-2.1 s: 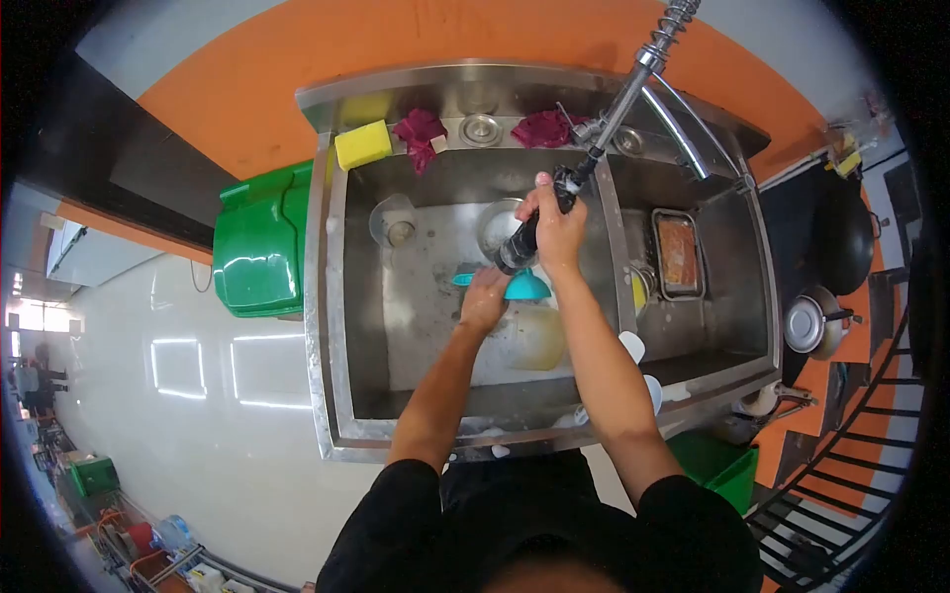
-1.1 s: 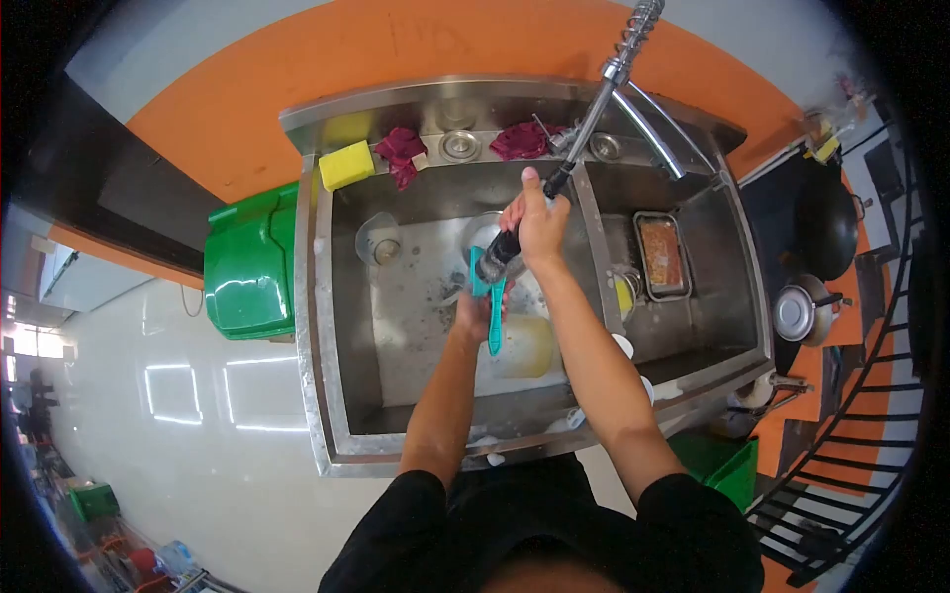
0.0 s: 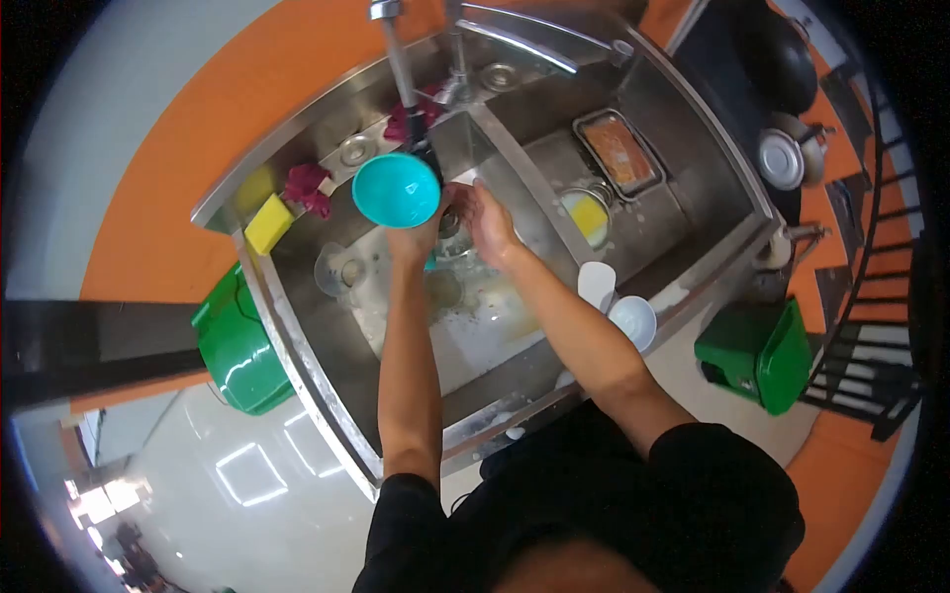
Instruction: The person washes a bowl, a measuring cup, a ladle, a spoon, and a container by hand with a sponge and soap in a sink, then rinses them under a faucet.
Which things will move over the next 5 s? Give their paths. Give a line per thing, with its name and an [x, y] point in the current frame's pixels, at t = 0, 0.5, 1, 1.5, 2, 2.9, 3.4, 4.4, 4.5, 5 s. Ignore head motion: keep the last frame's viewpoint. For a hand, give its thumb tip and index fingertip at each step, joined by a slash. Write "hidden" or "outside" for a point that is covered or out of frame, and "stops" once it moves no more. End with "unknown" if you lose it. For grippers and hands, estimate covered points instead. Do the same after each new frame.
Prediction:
black faucet spray head: [432, 173] [446, 201] [434, 195] [422, 204] [408, 206] [419, 214] [412, 219] [424, 211] [427, 210] [429, 205]
teal plastic ladle: [398, 196] [402, 225] [384, 210] [367, 227] [359, 233] [372, 244] [369, 253] [379, 244] [380, 240] [384, 231]
white rice spoon: [595, 289] [595, 289] [591, 336] [475, 290] [465, 291] [458, 301] [475, 244] [471, 286] stops
left hand: [456, 189]/[438, 189] [470, 211]/[455, 196] [454, 198]/[433, 191] [444, 209]/[430, 197] [431, 215]/[412, 207] [446, 225]/[429, 218] [444, 234]/[419, 226] [455, 220]/[433, 221] [456, 219]/[432, 221] [459, 215]/[440, 213]
right hand: [476, 179]/[447, 187] [448, 244]/[448, 234] [577, 279]/[574, 242] [469, 269]/[472, 246] [447, 271]/[449, 260] [448, 276]/[448, 259] [474, 226]/[477, 208] [466, 248]/[446, 257] [467, 259]/[453, 265] [468, 269]/[455, 264]

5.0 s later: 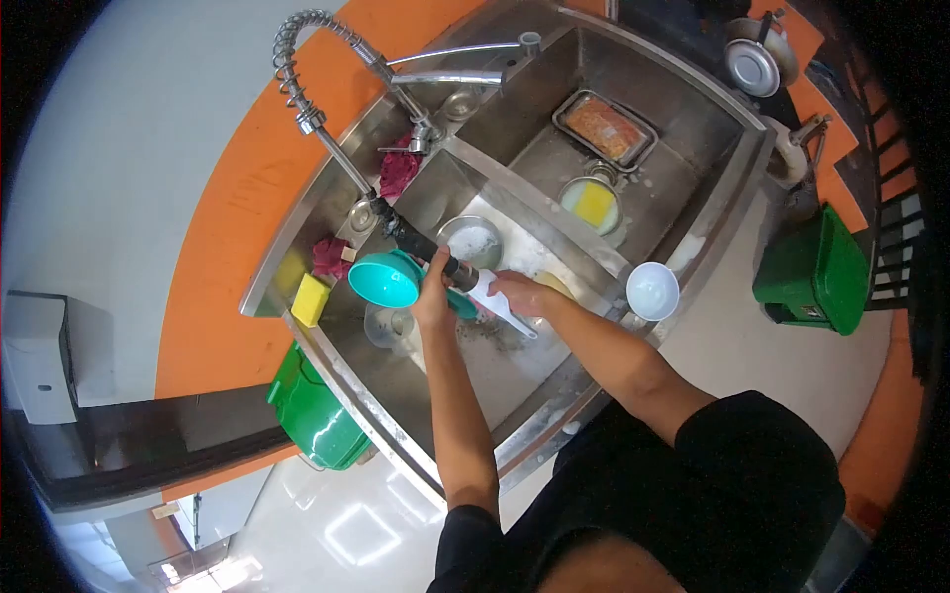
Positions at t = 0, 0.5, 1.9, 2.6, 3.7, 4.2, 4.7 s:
black faucet spray head: [420, 246] [424, 250] [414, 244] [406, 262] [408, 266] [416, 271] [417, 269]
teal plastic ladle: [390, 280] [395, 283] [380, 274] [376, 301] [377, 303] [380, 307] [386, 308]
white rice spoon: [496, 301] [498, 272] [610, 246] hidden hidden [518, 327] [527, 324]
small white bowl: [653, 291] [653, 291] [627, 283] [492, 302] stops
left hand: [448, 246]/[433, 250] [452, 254]/[432, 259] [434, 244]/[420, 247] [429, 260]/[414, 255] [433, 267]/[416, 266] [440, 268]/[427, 268] [440, 272]/[423, 270]
right hand: [487, 289]/[475, 288] [495, 266]/[491, 262] [637, 258]/[627, 243] [507, 298]/[498, 276] [505, 305]/[485, 277] [500, 295]/[491, 275] [507, 307]/[501, 300]

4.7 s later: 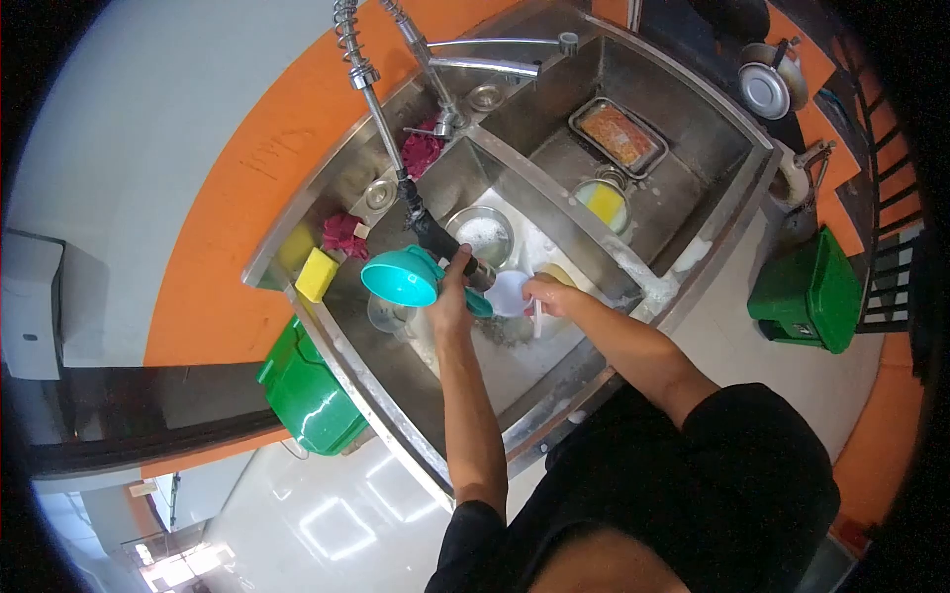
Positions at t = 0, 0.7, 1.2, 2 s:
right hand: [519, 293]/[513, 288] [519, 283]/[507, 283] [529, 286]/[523, 281] [534, 292]/[511, 268]

